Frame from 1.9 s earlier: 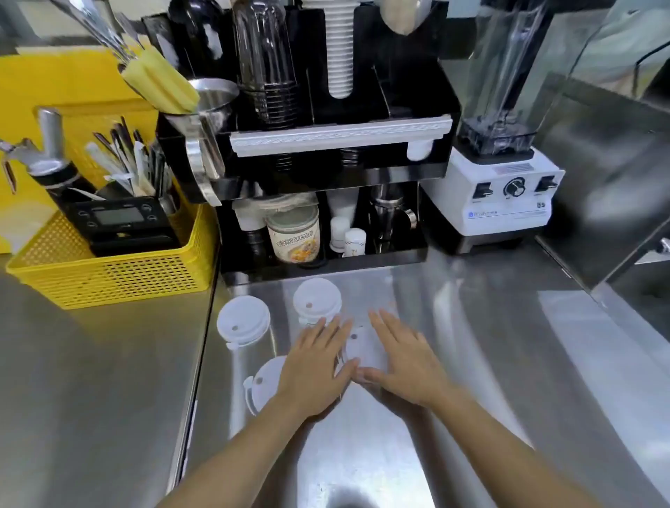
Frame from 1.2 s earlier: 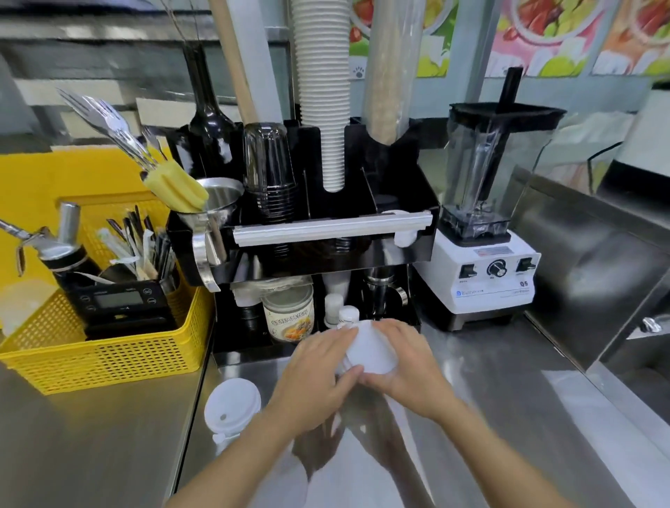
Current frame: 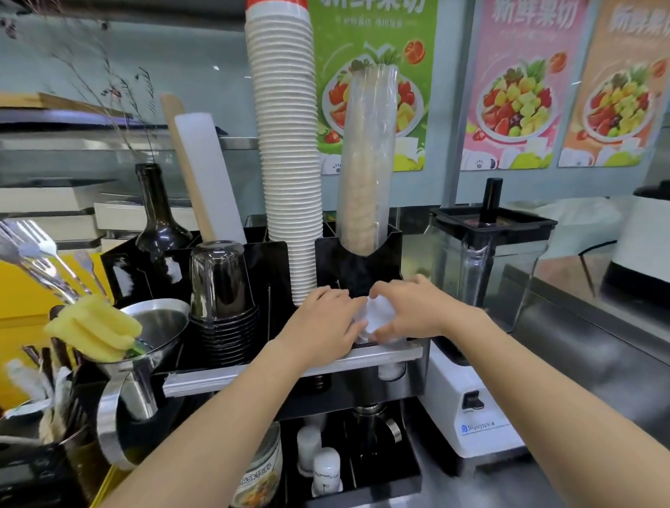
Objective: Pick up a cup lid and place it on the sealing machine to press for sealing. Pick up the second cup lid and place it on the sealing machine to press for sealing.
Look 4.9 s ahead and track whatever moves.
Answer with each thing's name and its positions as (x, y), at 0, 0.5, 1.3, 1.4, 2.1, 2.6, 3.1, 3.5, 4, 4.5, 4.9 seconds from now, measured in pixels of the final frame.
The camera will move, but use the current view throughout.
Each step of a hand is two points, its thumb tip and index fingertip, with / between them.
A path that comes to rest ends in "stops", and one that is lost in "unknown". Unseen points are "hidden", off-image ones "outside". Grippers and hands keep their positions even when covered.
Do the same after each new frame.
white plastic cup lid: (377, 314) (376, 334) (376, 336) (376, 336) (380, 342) (380, 342) (380, 342) (380, 342) (380, 342) hidden hidden
white plastic cup lid: outside outside outside outside outside outside outside (283, 470) (385, 284) (381, 313) (379, 324)
left hand: (364, 316)/(366, 295) (364, 323)/(354, 338) (364, 323)/(354, 340) (362, 323)/(352, 340) (302, 422)/(301, 378) outside outside outside/(268, 428) (363, 306)/(376, 269) (367, 321)/(379, 298) (364, 325)/(375, 325)
right hand: (367, 332)/(371, 296) (390, 336)/(389, 328) (390, 339)/(360, 325) (388, 337)/(366, 333) (326, 427)/(325, 388) outside outside outside/(286, 437) (361, 314)/(397, 233) (365, 331)/(386, 293) (376, 334)/(394, 316)

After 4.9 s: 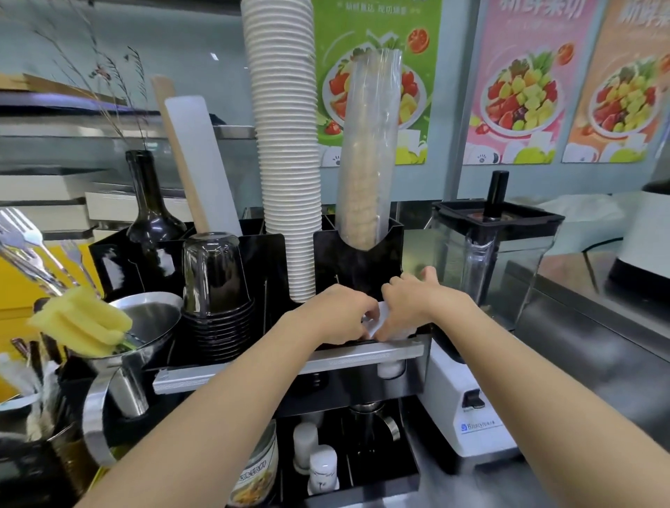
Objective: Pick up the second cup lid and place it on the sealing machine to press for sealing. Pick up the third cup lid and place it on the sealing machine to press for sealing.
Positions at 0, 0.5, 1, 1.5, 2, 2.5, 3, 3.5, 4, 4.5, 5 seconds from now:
white plastic cup lid: (379, 320) (378, 323) (377, 328) (380, 351) (380, 351) (380, 351) (380, 351) (380, 351) hidden hidden hidden
white plastic cup lid: outside outside outside outside outside outside (339, 444) (389, 287) (379, 323) (383, 330) (383, 333)
left hand: (363, 321)/(374, 321) (360, 319)/(370, 326) (374, 319)/(374, 307) (265, 454)/(255, 387) outside outside (341, 499)/(320, 390) (398, 310)/(379, 265) (371, 322)/(372, 321) (379, 326)/(383, 334) (379, 318)/(378, 296)
right hand: (375, 330)/(394, 312) (377, 336)/(382, 324) (367, 331)/(363, 303) (294, 456)/(312, 363) outside outside outside/(333, 407) (378, 313)/(380, 269) (374, 332)/(375, 315) (387, 335)/(379, 336) (382, 311)/(372, 294)

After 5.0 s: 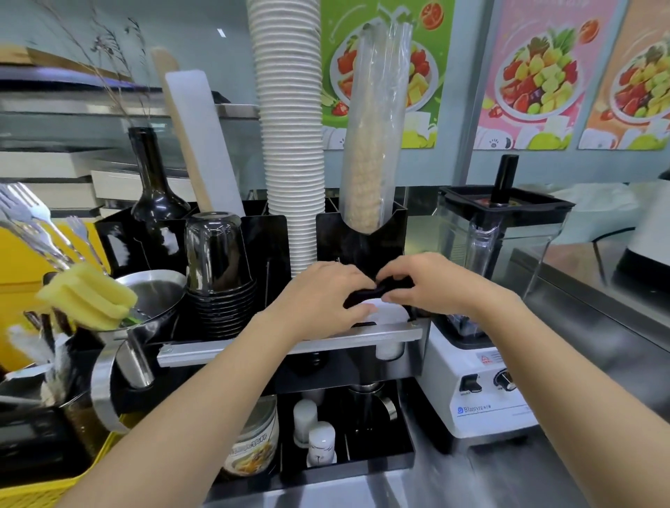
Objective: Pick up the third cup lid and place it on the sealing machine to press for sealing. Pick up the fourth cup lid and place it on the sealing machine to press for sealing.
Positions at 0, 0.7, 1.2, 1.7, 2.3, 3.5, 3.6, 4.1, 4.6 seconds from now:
white plastic cup lid: outside outside outside outside outside (387, 291) (387, 297) (392, 317) (389, 317)
left hand: (378, 301)/(378, 280) outside/(128, 503) outside outside outside/(236, 440) (364, 289)/(376, 281) (362, 295)/(378, 292) (381, 310)/(377, 310) (376, 306)/(367, 309)
right hand: (381, 295)/(372, 278) outside/(171, 465) outside outside outside/(243, 424) (362, 300)/(385, 275) (363, 304)/(384, 285) (400, 299)/(373, 302) (406, 303)/(365, 301)

